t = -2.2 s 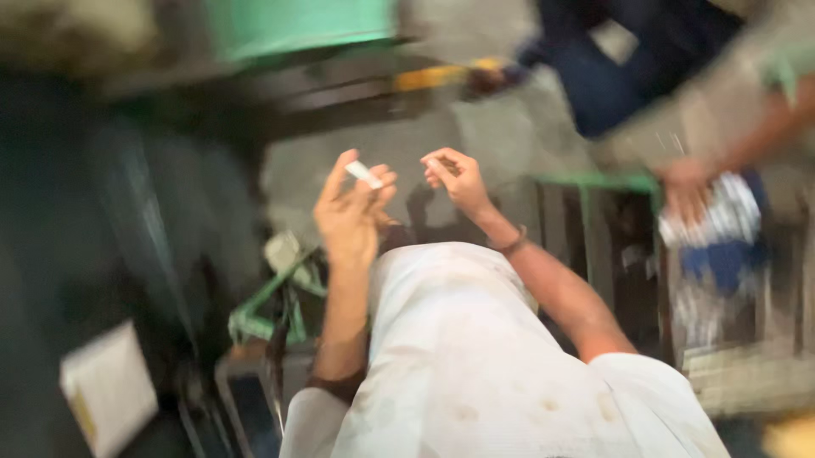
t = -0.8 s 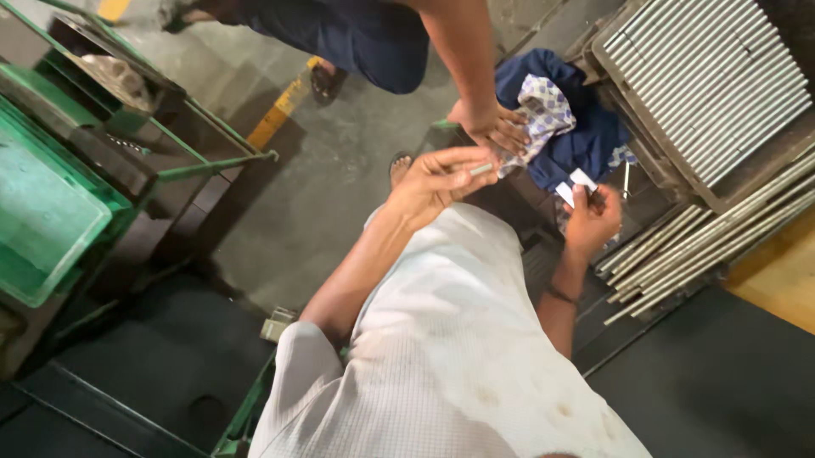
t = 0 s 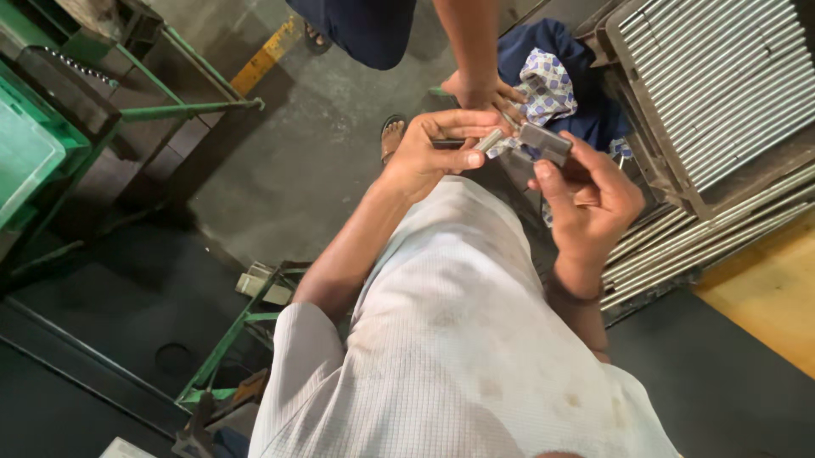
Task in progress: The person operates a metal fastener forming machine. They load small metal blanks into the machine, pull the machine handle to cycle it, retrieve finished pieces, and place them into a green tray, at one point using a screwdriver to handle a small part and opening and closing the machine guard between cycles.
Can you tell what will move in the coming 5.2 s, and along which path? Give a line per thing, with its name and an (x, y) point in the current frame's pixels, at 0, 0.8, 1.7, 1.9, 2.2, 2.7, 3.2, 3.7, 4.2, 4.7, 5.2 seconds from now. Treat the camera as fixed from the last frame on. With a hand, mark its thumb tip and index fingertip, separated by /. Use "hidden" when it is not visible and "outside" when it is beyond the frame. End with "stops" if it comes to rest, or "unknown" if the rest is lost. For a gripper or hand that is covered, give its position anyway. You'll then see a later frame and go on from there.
small machined metal pin: (488, 141) (497, 149) hidden hidden hidden hidden hidden hidden (32, 257) outside outside
flat steel gauge block: (545, 144) (562, 153) (562, 175) (562, 178) (562, 178) (562, 178) hidden hidden hidden hidden hidden
small thin screwdriver: hidden hidden hidden hidden hidden hidden hidden hidden outside (81, 122) outside
small metal blank: hidden hidden hidden hidden (751, 119) (550, 155) (342, 192) (125, 231) hidden hidden hidden
left hand: (483, 163)/(493, 124) (484, 171)/(494, 132) (637, 206)/(642, 176) (628, 197)/(612, 180) (516, 181)/(501, 186) (442, 190)/(454, 205) (285, 197)/(308, 179) (141, 228)/(143, 219) (30, 253)/(38, 246) outside outside
right hand: (537, 163)/(558, 136) (563, 174)/(579, 155) (675, 167)/(687, 151) (772, 120)/(794, 118) (753, 113)/(763, 108) (766, 125)/(774, 118) (303, 245)/(295, 236) (124, 235)/(119, 231) (91, 164)/(95, 148) (103, 143)/(95, 127) outside

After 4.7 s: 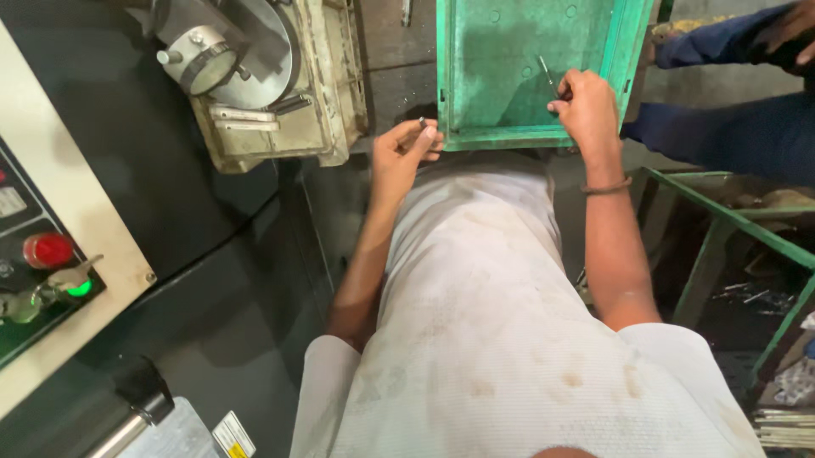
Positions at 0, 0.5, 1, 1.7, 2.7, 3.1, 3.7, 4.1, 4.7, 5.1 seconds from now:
small machined metal pin: (422, 125) (471, 41) (499, 48) (514, 54) (306, 43) (253, 37) hidden hidden outside outside
small thin screwdriver: (548, 74) (524, 84) (532, 76) (526, 76) outside stops
left hand: (430, 130)/(435, 124) (459, 32)/(473, 26) (504, 49)/(514, 37) (509, 62)/(527, 53) (374, 157)/(339, 136) (381, 185)/(393, 214) (396, 192)/(401, 219) (395, 188)/(402, 219) (392, 195)/(381, 208) (383, 193)/(381, 206)
right hand: (548, 107)/(565, 93) (535, 107)/(534, 109) (538, 93)/(528, 104) (533, 81)/(520, 105) (310, 45)/(298, 32) (260, 43)/(256, 26) (256, 39)/(249, 21) (251, 41)/(245, 24) outside outside

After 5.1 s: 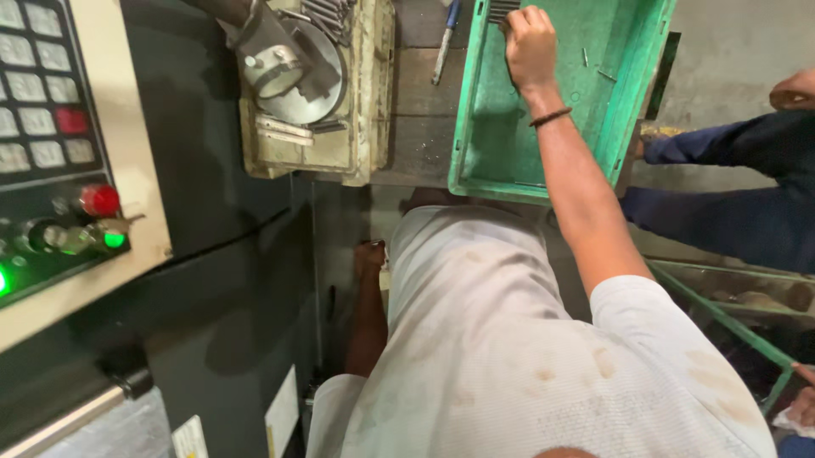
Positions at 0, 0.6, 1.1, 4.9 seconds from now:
sliding machine guard with window and steel handle: (159, 426) hidden hidden outside
left hand: (386, 234)/(383, 246) (404, 197)/(382, 204) (518, 268)/(511, 254) outside
right hand: (504, 16)/(502, 12) (564, 36)/(567, 74) outside unknown

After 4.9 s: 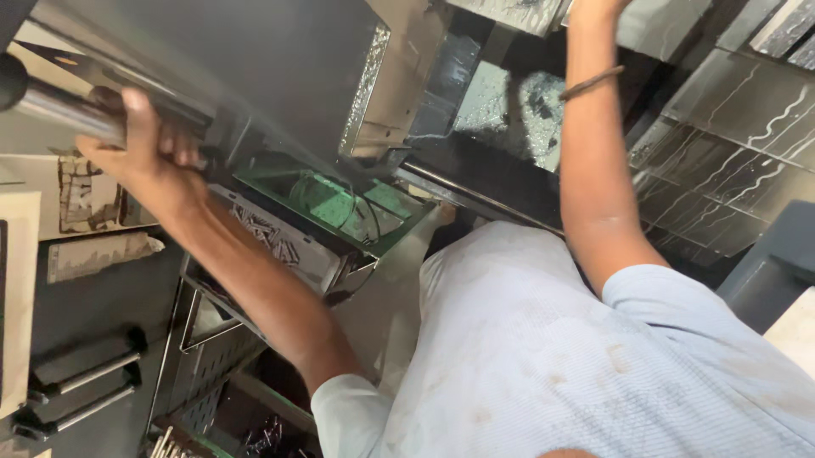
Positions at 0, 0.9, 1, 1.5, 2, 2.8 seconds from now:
sliding machine guard with window and steel handle: (216, 64) (347, 95) (371, 104) (454, 146) (449, 142) (272, 195)
small machined metal pin: hidden hidden hidden (662, 415) (608, 361) (296, 310)
left hand: (131, 96)/(120, 102) (527, 255)/(499, 245) (563, 270)/(538, 256) (736, 350)/(698, 335) (670, 345)/(683, 306) (309, 360)/(312, 356)

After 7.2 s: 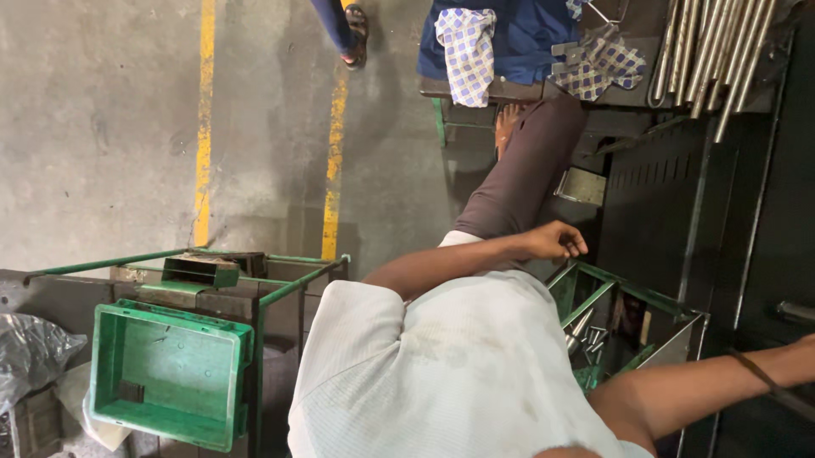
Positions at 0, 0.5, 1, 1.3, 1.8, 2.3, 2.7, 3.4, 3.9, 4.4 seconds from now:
left hand: (577, 261)/(600, 255) (582, 261)/(601, 256) (595, 275)/(618, 271) (655, 270)/(662, 268) outside outside outside outside outside outside

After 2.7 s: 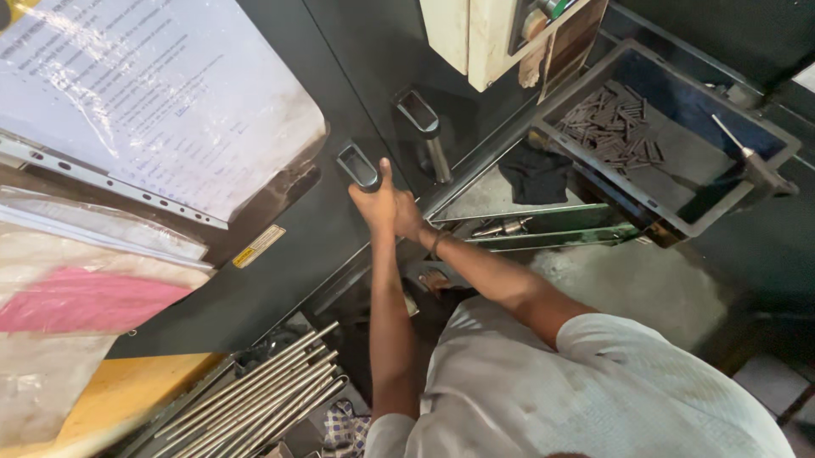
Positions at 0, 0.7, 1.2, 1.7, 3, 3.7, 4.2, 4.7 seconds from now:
left hand: (385, 155)/(374, 170) (397, 168)/(385, 179) (402, 171)/(388, 187) (394, 168)/(381, 181) (395, 169)/(386, 186) (397, 169)/(388, 189) (399, 184)/(387, 197) (400, 184)/(389, 198)
right hand: (364, 210)/(367, 195) (371, 209)/(377, 202) (372, 205)/(374, 186) (366, 210)/(374, 164) (365, 212)/(372, 169) (364, 209)/(366, 180) (434, 236)/(434, 220) (513, 179)/(531, 149)

